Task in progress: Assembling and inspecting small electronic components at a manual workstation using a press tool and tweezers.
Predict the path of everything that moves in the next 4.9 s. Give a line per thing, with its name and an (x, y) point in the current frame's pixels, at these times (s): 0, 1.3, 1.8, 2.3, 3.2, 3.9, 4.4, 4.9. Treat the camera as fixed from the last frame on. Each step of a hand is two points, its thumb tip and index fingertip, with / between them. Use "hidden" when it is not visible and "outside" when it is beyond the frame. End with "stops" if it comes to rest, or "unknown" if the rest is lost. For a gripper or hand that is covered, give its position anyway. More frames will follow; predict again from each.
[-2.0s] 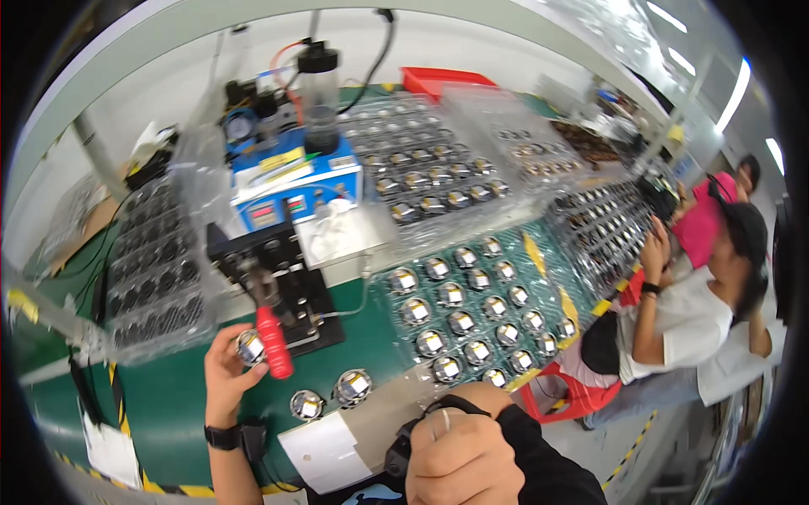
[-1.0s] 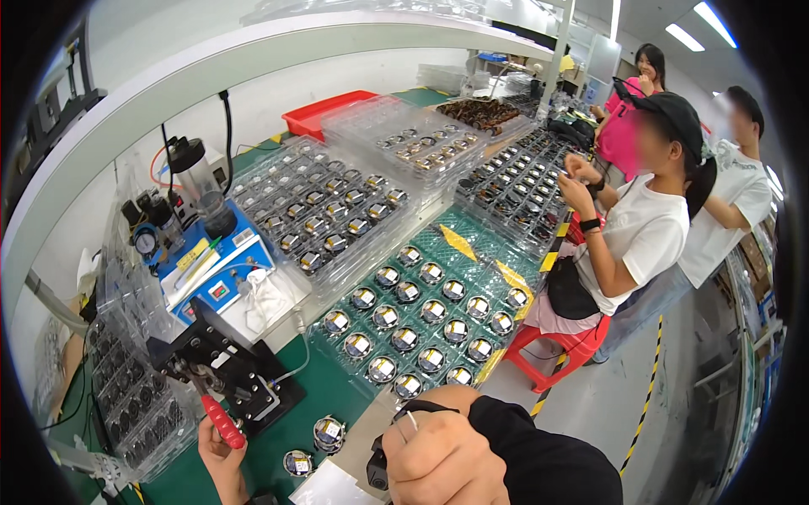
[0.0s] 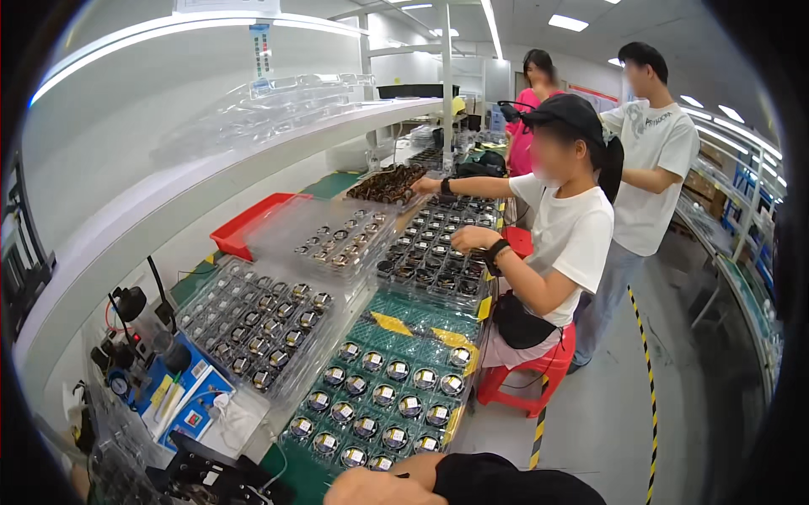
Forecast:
metal tweezers: hidden outside (113, 440) (104, 454) hidden hidden (387, 504) (455, 331)
red-handled press lever: hidden outside (132, 435) hidden hidden hidden outside outside
round metal watch case: hidden outside outside (254, 503) hidden hidden (339, 497) hidden
left hand: outside outside outside (280, 504)/(236, 496) outside outside outside outside
right hand: outside outside (101, 450)/(128, 439) (117, 448)/(109, 441) outside outside (365, 492)/(355, 487) (455, 336)/(460, 327)

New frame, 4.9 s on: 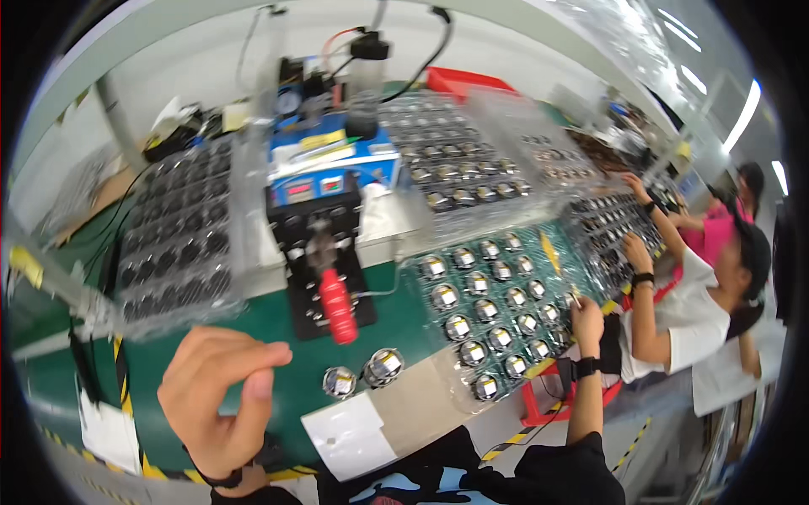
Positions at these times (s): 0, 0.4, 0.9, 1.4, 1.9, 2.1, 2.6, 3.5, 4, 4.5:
metal tweezers: (576, 300) (486, 311) (367, 354) (281, 117) (249, 136) (244, 163) (389, 398) (432, 355) (486, 295) hidden
red-handled press lever: (336, 307) (336, 307) (339, 317) (305, 156) (315, 223) (320, 254) (334, 316) stops
round metal watch case: (339, 381) (339, 381) (323, 361) (307, 312) (301, 325) (296, 334) (280, 368) (500, 150) hidden hidden
left hand: (287, 381)/(271, 347) (320, 402)/(325, 365) (330, 390)/(326, 353) (334, 327)/(313, 299) (340, 315)/(312, 294) (327, 321)/(306, 302) (293, 374)/(229, 345) (148, 376)/(179, 281) unknown
right hand: (574, 304)/(581, 301) (467, 283)/(471, 254) (333, 334)/(330, 289) (267, 117)/(301, 116) (253, 105)/(294, 126) (253, 132)/(294, 151) (329, 373)/(323, 328) (500, 145)/(508, 139) (412, 217)/(375, 190) unknown

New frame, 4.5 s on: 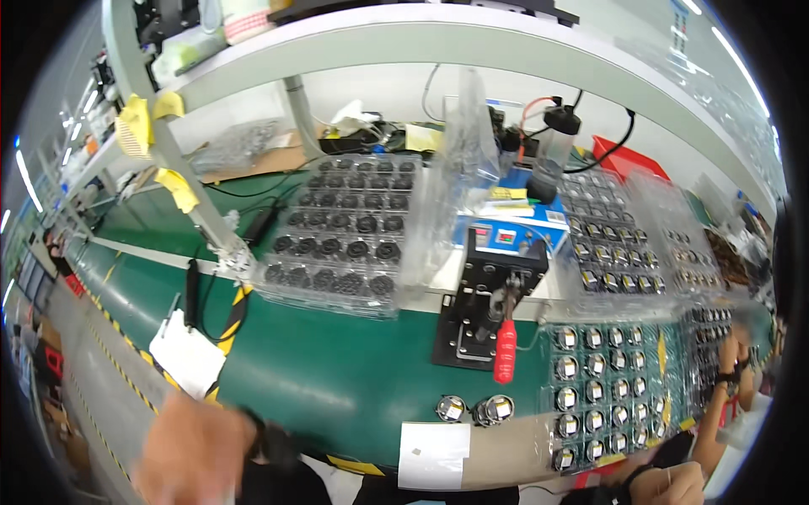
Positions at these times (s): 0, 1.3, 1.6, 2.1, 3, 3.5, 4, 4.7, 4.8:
stack of metal watch cases: hidden (352, 235) (375, 244) hidden hidden hidden hidden (326, 229) (318, 227)
left hand: (198, 479)/(202, 467) (351, 256)/(357, 231) (370, 261)/(377, 239) (376, 262)/(380, 236) (326, 236)/(330, 223) unknown

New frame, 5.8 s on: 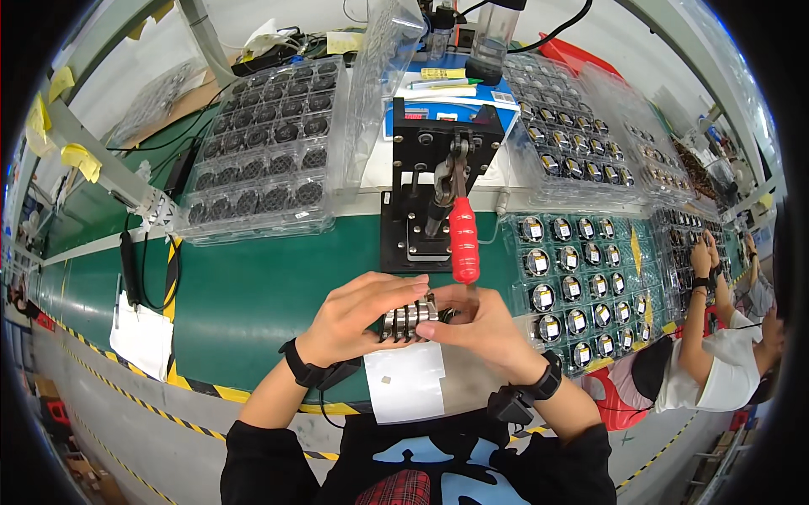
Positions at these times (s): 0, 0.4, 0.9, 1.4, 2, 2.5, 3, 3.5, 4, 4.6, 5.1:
metal tweezers: (462, 323) (464, 342) (443, 340) (404, 307) (363, 272) (448, 309) (535, 345) (478, 332) (470, 332) (480, 321) (481, 319)
stack of metal watch cases: (407, 319) (403, 310) (389, 309) (360, 279) (335, 265) stops
round metal watch case: hidden hidden hidden hidden (333, 262) (395, 306) (413, 322) stops
round metal watch case: hidden hidden hidden hidden hidden (337, 263) (337, 263) (412, 301) (434, 310) (444, 314) (441, 319)
left hand: (416, 334)/(422, 285) (416, 344)/(416, 257) (410, 344)/(400, 248) (383, 305)/(350, 237) (335, 296)/(329, 233) (393, 331)/(400, 289) (350, 283)/(348, 242) (419, 330)/(421, 279) (429, 339)/(434, 284) (424, 334)/(442, 291) (427, 343)/(445, 301)
right hand: (425, 329)/(424, 302) (451, 324)/(432, 287) (432, 321)/(406, 284) (342, 311)/(347, 259) (379, 295)/(368, 245) (528, 321)/(502, 323) (542, 329)/(514, 338) (473, 335)/(482, 326) (462, 328)/(479, 333) (479, 306)/(490, 316) (477, 307)/(493, 315)

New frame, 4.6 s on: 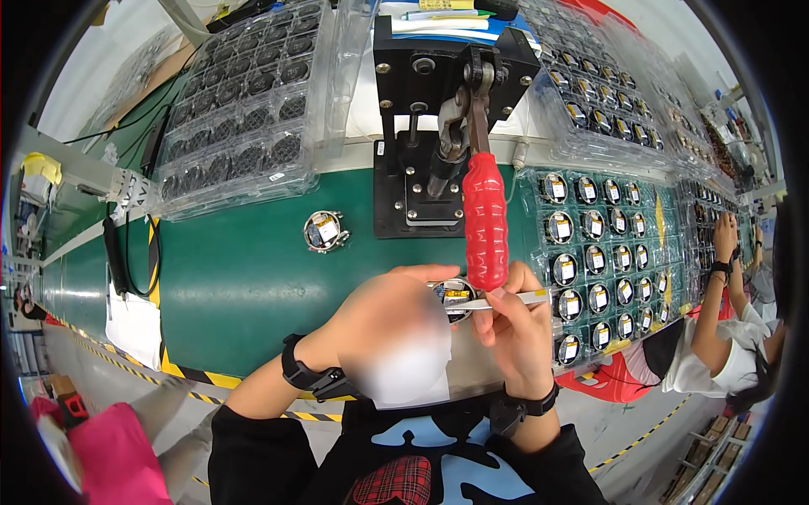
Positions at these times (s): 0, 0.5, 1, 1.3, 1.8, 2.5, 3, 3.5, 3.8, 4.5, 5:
metal tweezers: (496, 302) (497, 300) (544, 307) (565, 298) (558, 302) (549, 312) (518, 300) (518, 307) (538, 319) (471, 314) (466, 315)
round metal watch case: (453, 299) (449, 305) (411, 296) (407, 262) (422, 297) (422, 297) hidden hidden hidden hidden hidden
round metal watch case: (324, 230) (324, 230) (324, 230) (324, 230) (324, 230) (388, 271) (420, 300) stops
round metal watch case: hidden hidden hidden hidden hidden hidden hidden hidden (356, 220) (400, 261) (402, 264)
left hand: (428, 319)/(450, 266) (431, 328)/(454, 277) (402, 277)/(428, 264) (410, 276)/(418, 250) (403, 326)/(417, 272) (378, 295)/(385, 244) (395, 317)/(414, 276) (309, 260)/(299, 220) (367, 245)/(344, 198) (408, 304)/(391, 230) (412, 300)/(393, 235)
right hand: (495, 284)/(508, 295) (493, 285)/(511, 295) (555, 289)/(556, 305) (583, 284)/(581, 303) (571, 289)/(571, 306) (553, 295)/(561, 305) (507, 293)/(516, 300) (512, 302)/(518, 306) (518, 310)/(530, 312) (475, 311)/(506, 312) (462, 311)/(491, 313)

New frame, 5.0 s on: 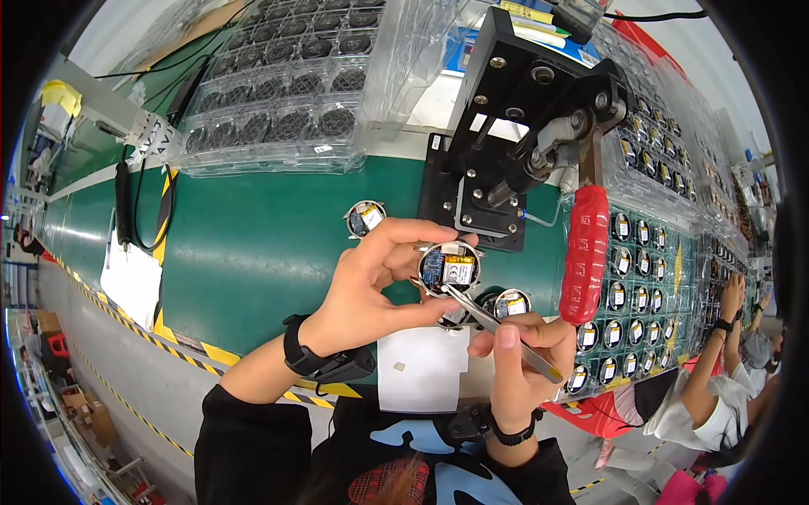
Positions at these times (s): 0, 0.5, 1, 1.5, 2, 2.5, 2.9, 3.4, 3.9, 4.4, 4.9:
metal tweezers: (503, 332) (502, 335) (507, 341) (516, 334) (512, 314) (496, 321) (494, 319) (510, 314) (523, 333) (518, 347) (521, 340)
round metal watch case: (449, 269) (449, 270) (454, 276) (462, 278) (481, 306) (475, 322) (474, 323) (469, 318) (461, 323) (450, 342) (452, 347)
left hand: (450, 307)/(446, 237) (447, 312)/(447, 238) (453, 320)/(454, 240) (456, 317)/(469, 241) (451, 318)/(491, 267) (452, 330)/(495, 289) (452, 336)/(495, 295) (454, 320)/(488, 281) (448, 326)/(488, 284) (435, 340)/(486, 303) (436, 346)/(481, 311)
right hand: (501, 328)/(527, 334) (507, 330)/(530, 334) (518, 337)/(537, 341) (524, 323)/(536, 335) (533, 297)/(543, 311) (524, 295)/(547, 312) (522, 294)/(544, 311) (532, 294)/(550, 311) (521, 342)/(549, 325) (494, 355)/(513, 335) (505, 344)/(511, 327)

